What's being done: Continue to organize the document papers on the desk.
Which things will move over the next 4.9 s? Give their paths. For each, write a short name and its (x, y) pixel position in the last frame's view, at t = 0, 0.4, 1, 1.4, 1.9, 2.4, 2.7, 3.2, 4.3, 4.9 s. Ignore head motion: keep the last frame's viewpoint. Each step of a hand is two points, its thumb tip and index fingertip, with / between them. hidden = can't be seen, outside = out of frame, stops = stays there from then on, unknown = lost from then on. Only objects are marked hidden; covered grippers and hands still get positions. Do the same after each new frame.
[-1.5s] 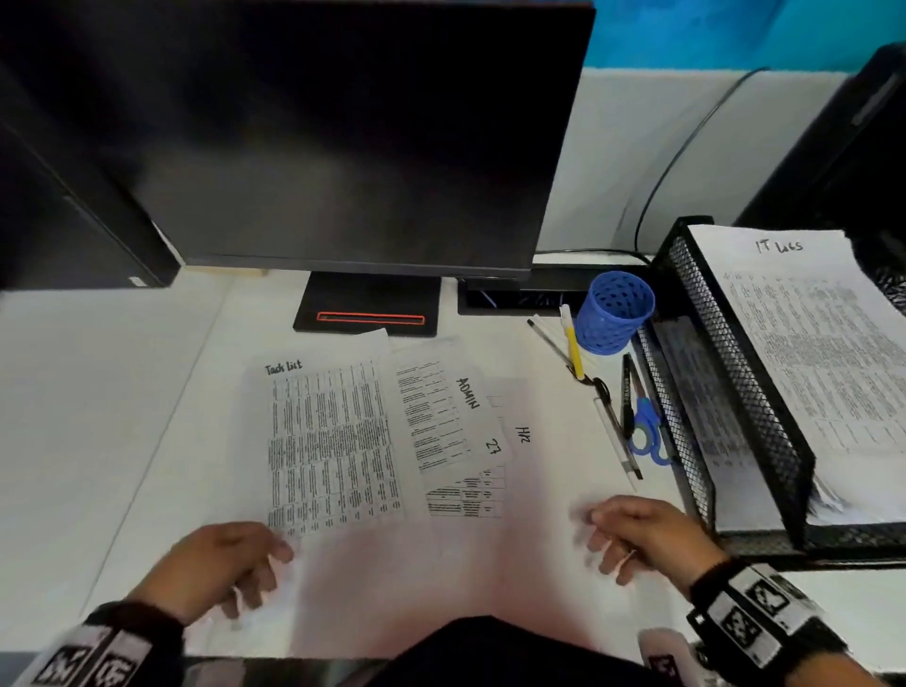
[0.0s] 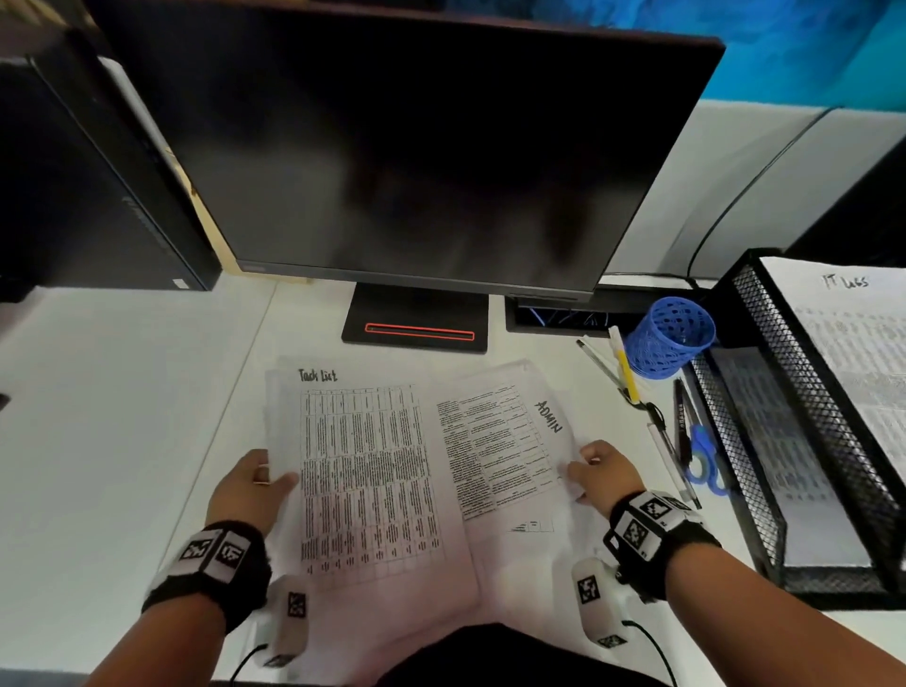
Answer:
printed papers headed Task list: (368, 479) (271, 435) (262, 314) (399, 447) (416, 483) (390, 451) (434, 467) (451, 470) (413, 489) (435, 510)
printed papers headed ADMIN: (498, 446) (463, 461) (476, 462) hidden hidden hidden hidden hidden hidden hidden
printed papers headed IT: hidden hidden hidden (546, 470) (562, 450) (574, 434) (579, 398) (551, 375) hidden hidden
printed papers headed HR: (521, 538) (521, 538) (521, 538) (521, 538) (521, 538) (521, 538) (521, 538) (521, 538) (550, 465) (534, 418)
left hand: (288, 474)/(279, 469) (189, 424)/(186, 436) (152, 299)/(149, 301) (310, 449)/(296, 424) (326, 449)/(320, 429) (298, 392)/(298, 404) (360, 352)/(367, 353) (398, 347)/(407, 342) (352, 429)/(353, 432) (391, 444)/(383, 448)
right hand: (564, 468)/(579, 465) (580, 486)/(567, 467) (581, 485)/(566, 472) (588, 423)/(559, 439) (559, 447)/(585, 439) (616, 426)/(624, 420) (604, 392)/(610, 383) (576, 398)/(565, 388) (594, 423)/(591, 421) (585, 459)/(581, 431)

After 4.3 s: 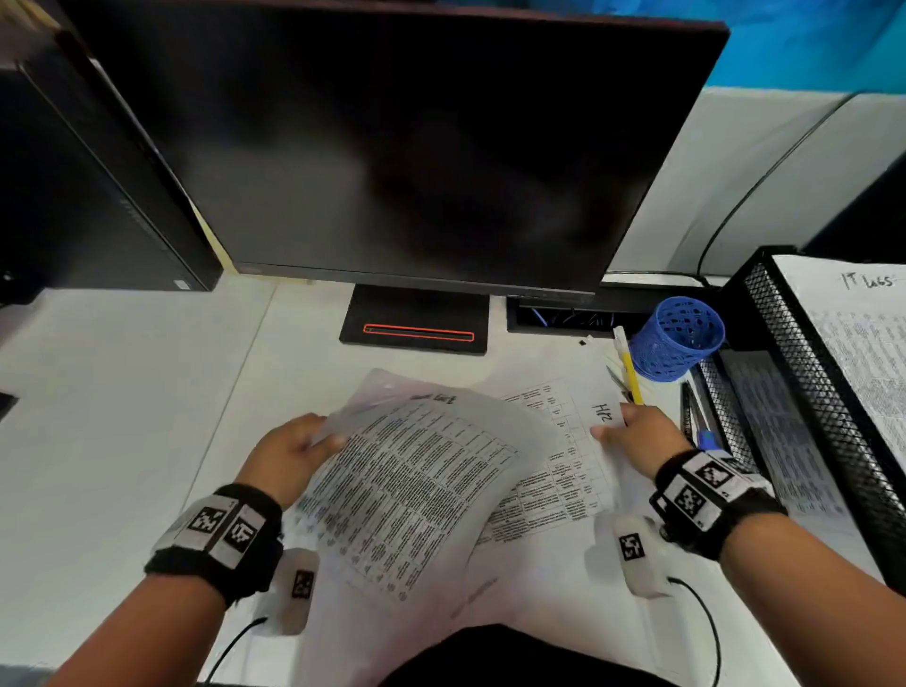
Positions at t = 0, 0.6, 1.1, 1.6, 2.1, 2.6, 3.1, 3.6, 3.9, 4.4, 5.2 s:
printed papers headed Task list: (406, 496) (429, 518) (422, 541) (419, 554) (423, 543) (437, 474) (457, 476) (453, 410) (478, 353) (499, 364) (493, 365)
printed papers headed HR: (545, 475) (531, 433) (506, 426) (500, 433) (503, 427) (529, 375) (516, 355) (481, 270) (485, 220) hidden hidden
left hand: (343, 435)/(345, 438) (384, 450)/(376, 454) (368, 465)/(370, 462) (364, 485)/(370, 477) (363, 478)/(368, 472) (372, 420)/(377, 421) (383, 432)/(394, 427) (375, 382)/(348, 355) (389, 367)/(382, 327) (418, 365)/(401, 324) (424, 368)/(404, 327)
right hand: (594, 429)/(591, 427) (583, 467)/(580, 439) (586, 454)/(584, 440) (595, 419)/(567, 430) (587, 424)/(578, 406) (619, 360)/(581, 368) (583, 384)/(577, 368) (603, 318)/(569, 323) (588, 343)/(593, 312) (588, 364)/(603, 332) (603, 319)/(731, 237)

